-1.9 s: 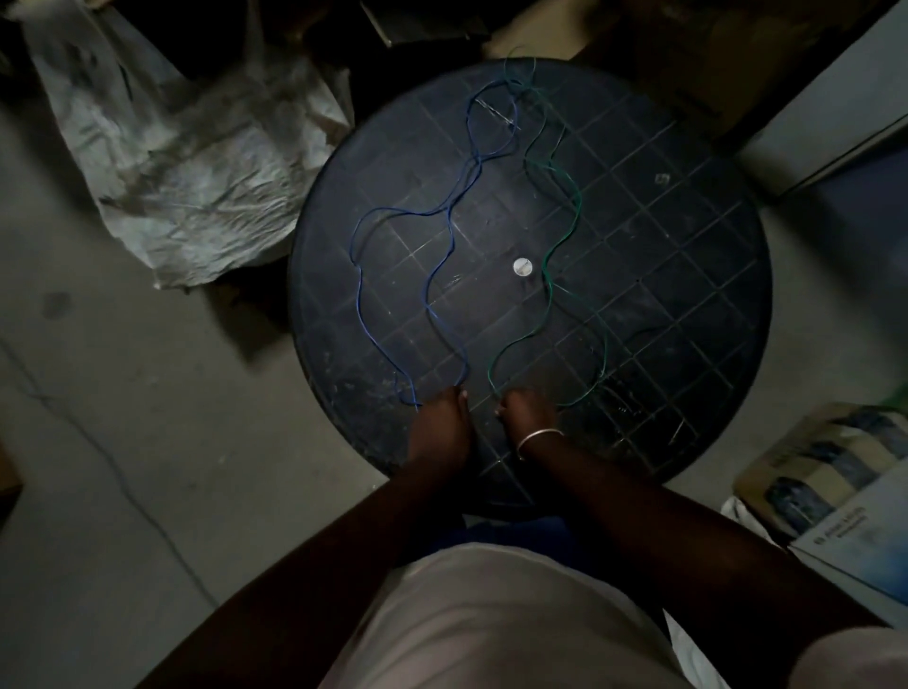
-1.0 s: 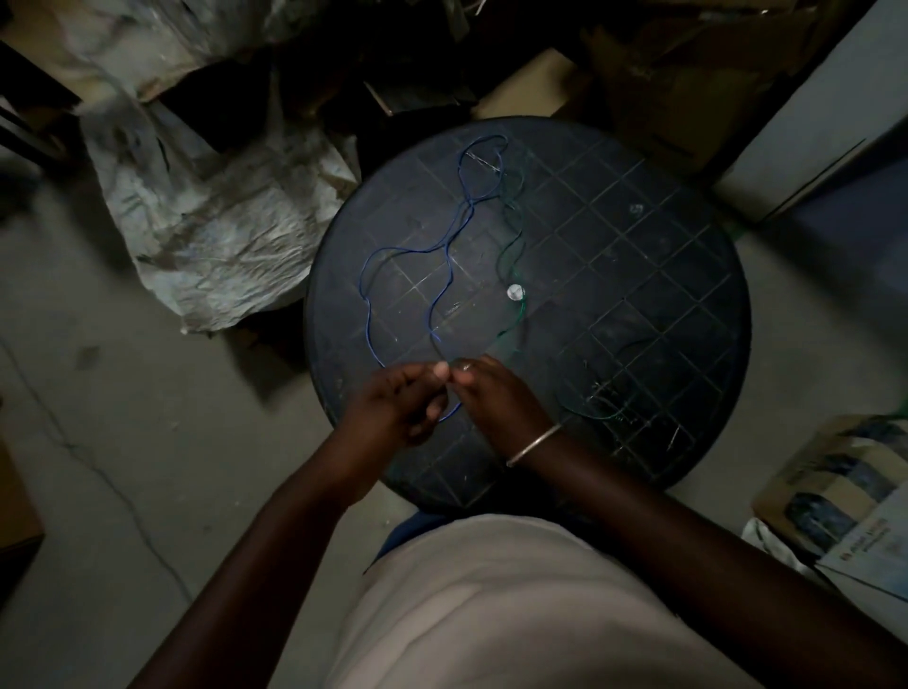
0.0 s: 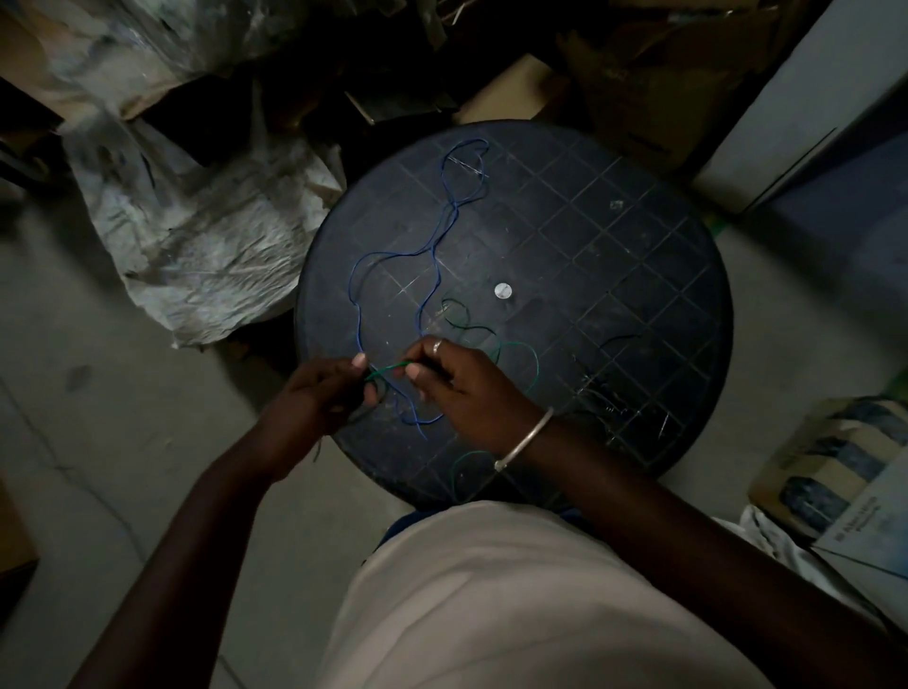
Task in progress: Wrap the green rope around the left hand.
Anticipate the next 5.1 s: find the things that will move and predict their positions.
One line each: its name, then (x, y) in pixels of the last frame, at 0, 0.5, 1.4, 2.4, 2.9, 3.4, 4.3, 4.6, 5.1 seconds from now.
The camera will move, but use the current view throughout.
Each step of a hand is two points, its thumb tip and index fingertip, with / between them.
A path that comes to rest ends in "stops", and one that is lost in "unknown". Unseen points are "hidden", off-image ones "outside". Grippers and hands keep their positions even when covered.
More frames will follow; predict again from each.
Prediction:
green rope: (461, 327) (446, 334) (367, 359) (372, 381) (374, 326) (387, 377) (346, 398) (303, 339) (327, 364)
left hand: (370, 353)/(371, 397) (324, 290)/(358, 294) (364, 334)/(419, 319) (364, 385)/(425, 380) (394, 348)/(397, 314) (294, 324)/(450, 373) (284, 350)/(400, 419) (242, 308)/(320, 285) (240, 318)/(379, 348)
right hand: (411, 369)/(404, 373) (395, 375)/(385, 397) (390, 350)/(388, 365) (421, 294)/(413, 326) (402, 404)/(409, 453) (437, 317)/(436, 352) (436, 341)/(433, 375) (400, 422)/(408, 466) (443, 342)/(449, 378)

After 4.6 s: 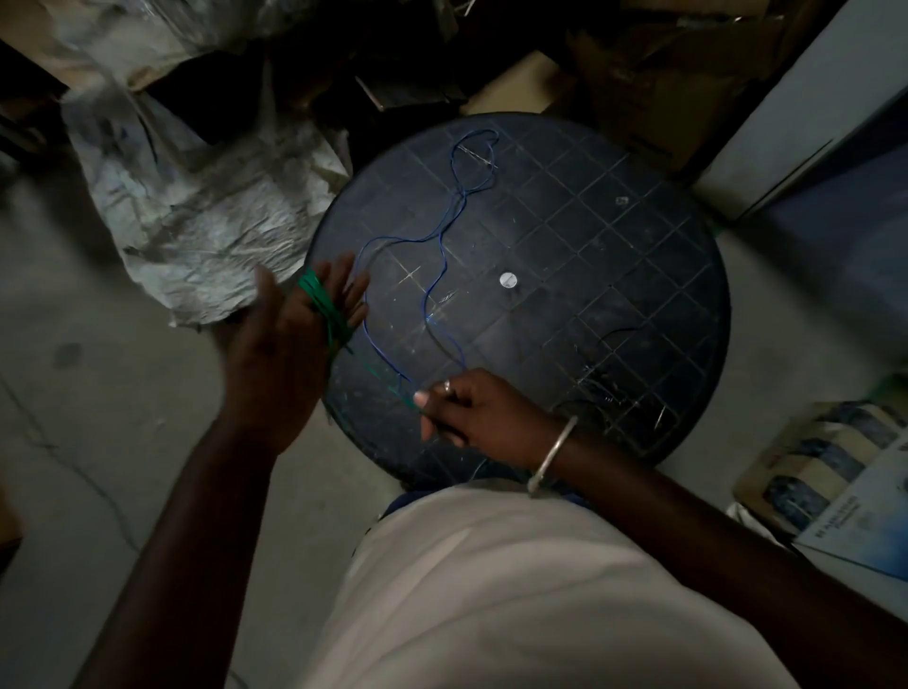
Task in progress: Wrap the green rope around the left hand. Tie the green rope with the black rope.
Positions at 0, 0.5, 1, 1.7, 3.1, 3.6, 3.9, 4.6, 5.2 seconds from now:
green rope: (326, 305) (350, 330) (385, 359) (377, 357) (333, 315) (382, 345) (380, 333) (436, 351) (455, 415)
left hand: (277, 266)/(346, 252) (275, 275)/(407, 312) (375, 316)/(383, 381) (369, 312)/(384, 363) (332, 293)/(345, 279) (330, 307)/(421, 317) (403, 348)/(419, 323) (415, 334)/(456, 359) (448, 361)/(443, 386)
right hand: (419, 391)/(426, 434) (463, 314)/(469, 349) (452, 323)/(466, 366) (457, 324)/(458, 363) (414, 401)/(428, 415) (469, 345)/(460, 360) (442, 376)/(449, 382) (465, 338)/(474, 329) (571, 419)/(574, 437)

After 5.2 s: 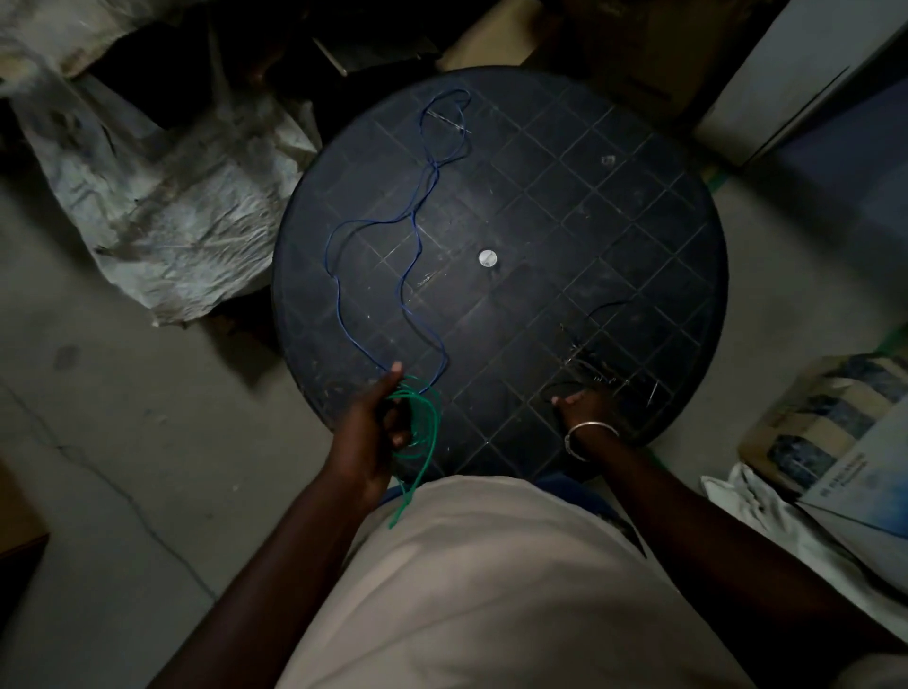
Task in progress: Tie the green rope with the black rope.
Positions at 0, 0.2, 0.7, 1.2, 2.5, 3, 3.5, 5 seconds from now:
green rope: (416, 426) (410, 421) (423, 401) (412, 391) (399, 420) (405, 392) (404, 399) (391, 390)
black zip tie (black rope): hidden hidden hidden hidden hidden (493, 313) (428, 404) (394, 388)
left hand: (405, 369)/(401, 397) (394, 363)/(396, 385) (401, 368)/(431, 400) (404, 387)/(434, 380) (377, 375)/(379, 402) (376, 351)/(383, 369) stops
right hand: (556, 405)/(560, 423) (512, 358)/(503, 400) (459, 368)/(463, 373) (465, 374)/(463, 369) (529, 394)/(531, 403) (534, 339)/(535, 329) (472, 408)/(472, 403) (422, 397)/(446, 399)

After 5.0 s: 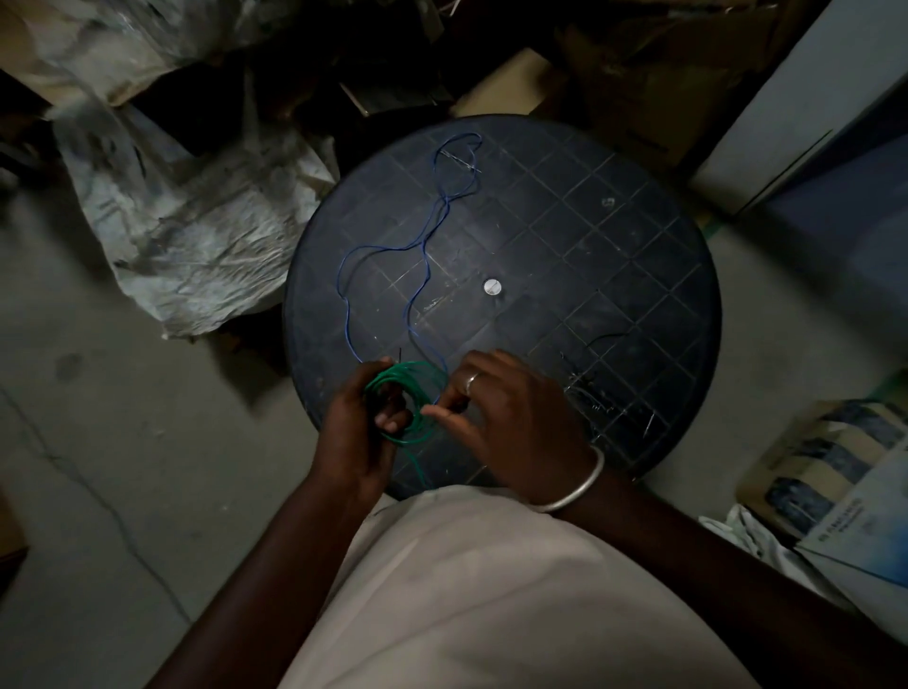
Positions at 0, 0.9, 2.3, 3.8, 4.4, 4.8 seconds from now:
green rope: (402, 398) (422, 435) (414, 433) (422, 438) (417, 438) (414, 433)
black zip tie (black rope): (404, 395) (451, 417) (441, 375) (440, 382) (437, 380) (435, 375)
left hand: (391, 364)/(390, 379) (422, 384)/(424, 380) (435, 389)/(418, 375) (433, 392)/(418, 384) (428, 395)/(400, 393) (425, 390)/(398, 396)
right hand: (431, 404)/(453, 407) (475, 389)/(478, 350) (461, 375)/(515, 361) (457, 379)/(511, 362) (452, 379)/(508, 364) (451, 378)/(509, 369)

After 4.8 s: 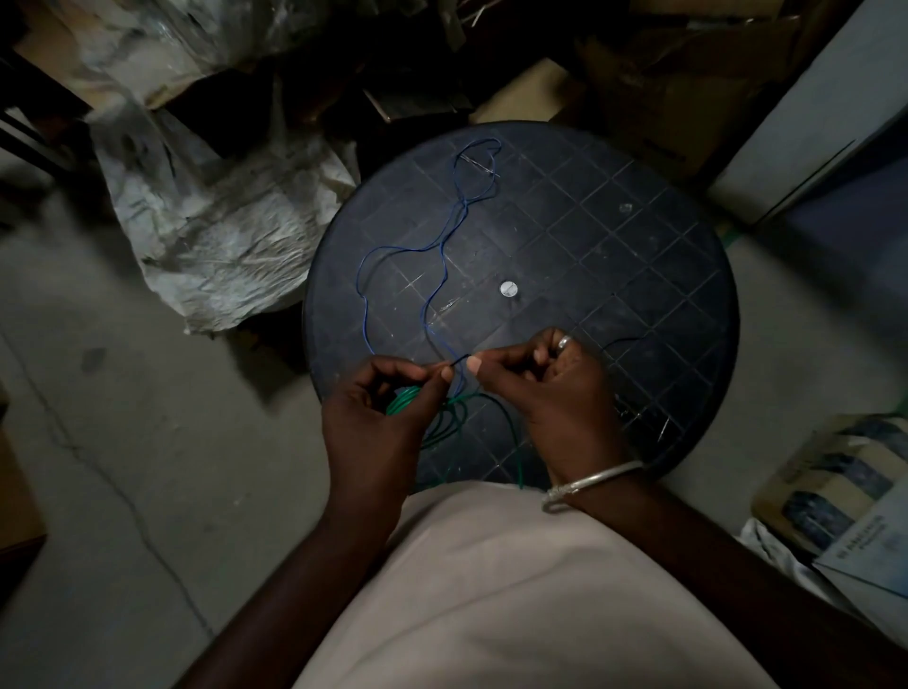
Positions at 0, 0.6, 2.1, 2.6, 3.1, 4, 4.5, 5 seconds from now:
green rope: (437, 418) (441, 418) (442, 439) (447, 448) (478, 465) (544, 332) (542, 288) (548, 299)
black zip tie (black rope): (458, 362) (459, 368) (452, 388) (469, 398) (493, 365) (554, 289) (563, 263) (569, 266)
left hand: (448, 377)/(423, 381) (453, 379)/(428, 382) (446, 376)/(428, 365) (462, 389)/(466, 381) (467, 400)/(483, 408) (525, 327)/(527, 339) (512, 321)/(509, 310) (426, 410)/(409, 393)
right hand: (473, 367)/(531, 358) (470, 369)/(527, 358) (464, 377)/(501, 357) (479, 376)/(530, 372) (528, 308)/(577, 308) (545, 340)/(546, 345) (545, 300)/(552, 302) (563, 332)/(550, 367)

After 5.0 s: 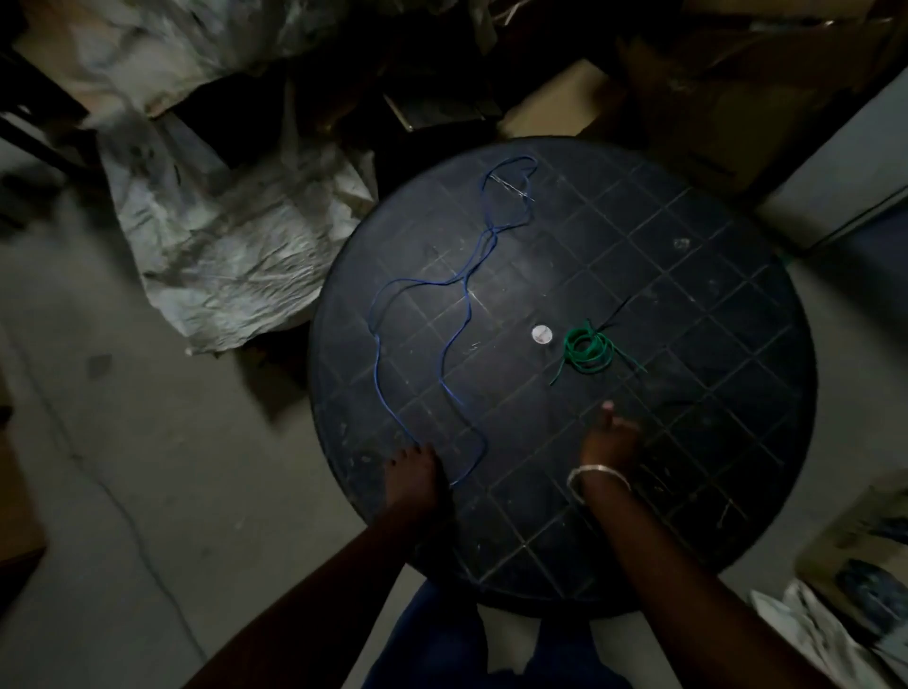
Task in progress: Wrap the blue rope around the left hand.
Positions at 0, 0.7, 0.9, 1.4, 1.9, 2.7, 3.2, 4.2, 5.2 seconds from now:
blue rope: (463, 281) (464, 302) (462, 330) (465, 378) (397, 417) (409, 490) (341, 453) (320, 441) (352, 407)
left hand: (443, 481)/(424, 457) (369, 530)/(390, 522) (339, 570)/(354, 549) outside (377, 521)/(418, 497) (298, 508)/(394, 523) (231, 508)/(245, 551) (201, 516)/(302, 434) (297, 443)/(377, 474)
right hand: (609, 399)/(589, 435) (475, 523)/(449, 506) (460, 544)/(434, 521) (451, 534)/(442, 522) outside outside (433, 649)/(431, 673) (464, 644)/outside (491, 395)/(510, 457)

